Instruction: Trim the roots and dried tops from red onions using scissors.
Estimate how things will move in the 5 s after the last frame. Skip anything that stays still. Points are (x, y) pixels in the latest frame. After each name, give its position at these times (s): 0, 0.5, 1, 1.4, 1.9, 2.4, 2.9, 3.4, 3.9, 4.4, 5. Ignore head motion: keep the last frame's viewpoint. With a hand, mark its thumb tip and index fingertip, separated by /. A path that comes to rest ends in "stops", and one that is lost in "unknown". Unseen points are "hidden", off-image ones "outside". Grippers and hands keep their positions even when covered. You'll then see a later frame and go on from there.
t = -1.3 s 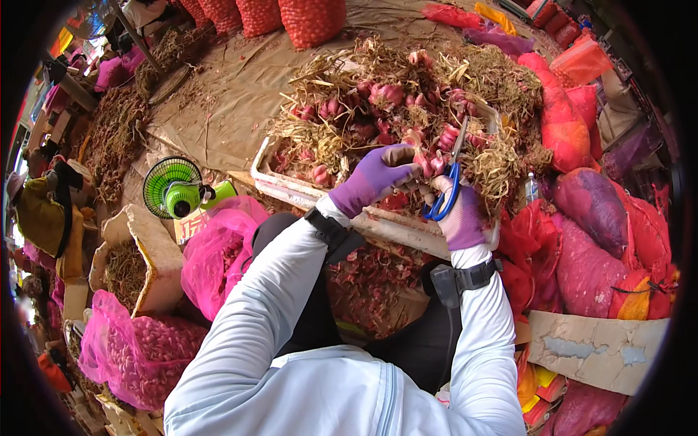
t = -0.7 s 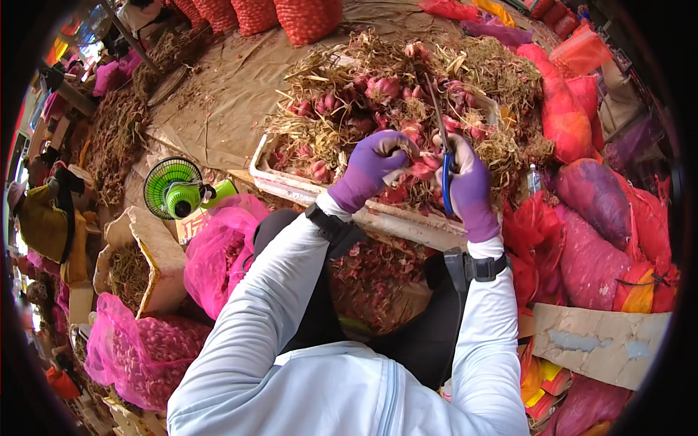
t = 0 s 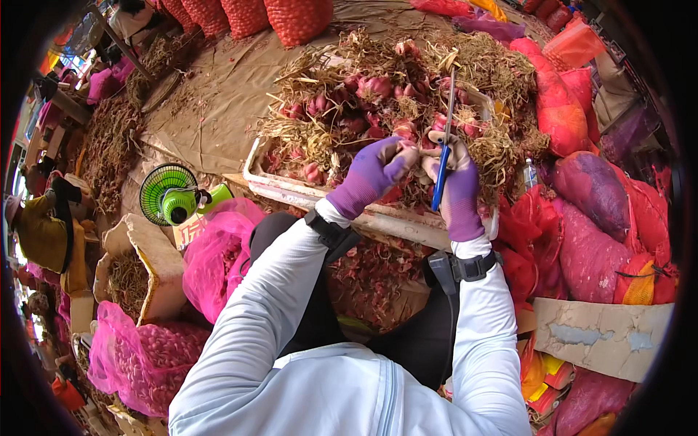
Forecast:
blue-handled scissors: (445, 148) (405, 169) (404, 165) (398, 167) (440, 155) (427, 147) (417, 165) (420, 163) (397, 166) (394, 172) (434, 155)
small red onion cluster: (413, 153) (371, 138) (380, 141) (374, 135) (399, 146) (395, 141) (394, 168) (372, 141) (374, 143) (366, 144) (410, 152)
left hand: (408, 147)/(417, 148) (352, 114)/(377, 131) (366, 122)/(384, 137) (364, 125)/(383, 137) (383, 130)/(395, 147) (381, 139)/(395, 141) (396, 157)/(399, 160) (357, 116)/(375, 126) (361, 122)/(374, 139) (351, 119)/(366, 129) (398, 144)/(405, 140)
right hand: (427, 161)/(433, 138) (385, 190)/(413, 147) (394, 179)/(413, 167) (389, 187)/(411, 154) (415, 162)/(425, 156) (409, 155)/(422, 138) (408, 168)/(419, 141) (395, 181)/(421, 150) (386, 184)/(407, 163) (379, 178)/(400, 176) (412, 155)/(417, 150)

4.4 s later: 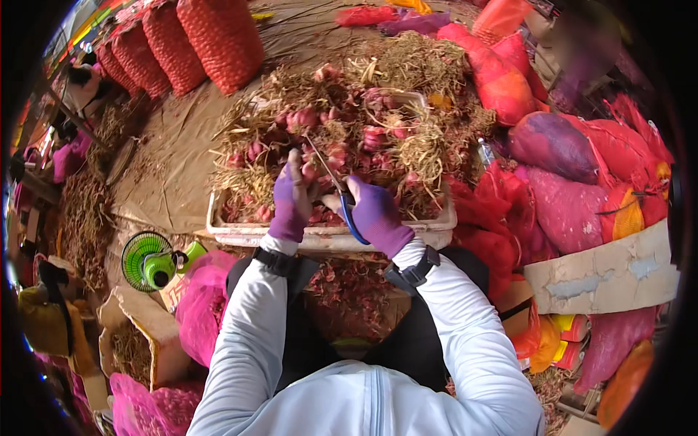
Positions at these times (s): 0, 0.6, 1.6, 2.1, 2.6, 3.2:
blue-handled scissors: (341, 193) (373, 167) (356, 172) (385, 164) (377, 168) (400, 154)
small red onion cluster: (311, 173) (351, 170) (340, 179) (363, 177) (350, 177) (364, 177)
left hand: (291, 154)/(307, 159) (338, 166)/(344, 160) (336, 181)/(342, 174) (336, 169)/(338, 149) (344, 169)/(351, 169) (355, 178)/(363, 171)
right hand: (328, 202)/(349, 194) (352, 172)/(357, 166) (350, 182)/(362, 173) (371, 168)/(364, 167) (360, 172)/(363, 171) (377, 162)/(383, 143)

